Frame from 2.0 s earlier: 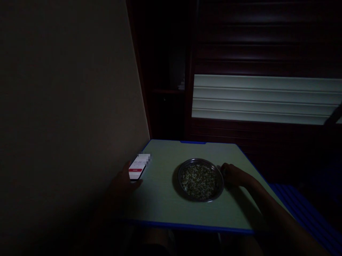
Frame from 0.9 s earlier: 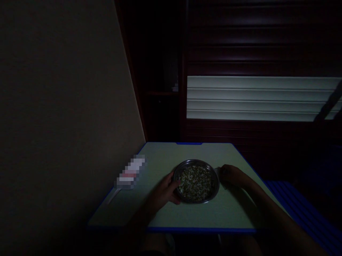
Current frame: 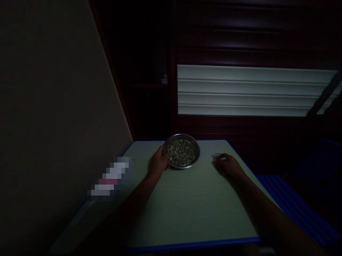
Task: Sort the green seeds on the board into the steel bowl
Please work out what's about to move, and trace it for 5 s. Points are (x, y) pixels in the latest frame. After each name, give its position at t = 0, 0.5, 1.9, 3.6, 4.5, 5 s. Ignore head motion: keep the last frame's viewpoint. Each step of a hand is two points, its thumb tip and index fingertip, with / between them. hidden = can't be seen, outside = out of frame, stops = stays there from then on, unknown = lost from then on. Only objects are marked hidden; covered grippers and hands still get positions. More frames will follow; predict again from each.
steel bowl: (181, 151) (177, 148) (172, 147) (173, 146) (172, 146) hidden
left hand: (168, 153)/(168, 146) (165, 152)/(164, 143) (162, 152)/(161, 144) stops

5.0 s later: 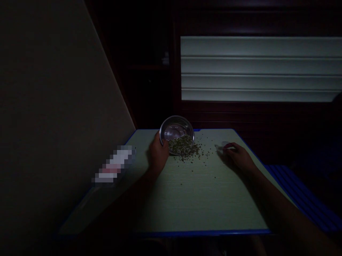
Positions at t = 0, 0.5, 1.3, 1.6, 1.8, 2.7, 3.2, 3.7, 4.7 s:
green seeds: hidden hidden (188, 153) (188, 155) (189, 156) (192, 158) (192, 158) stops

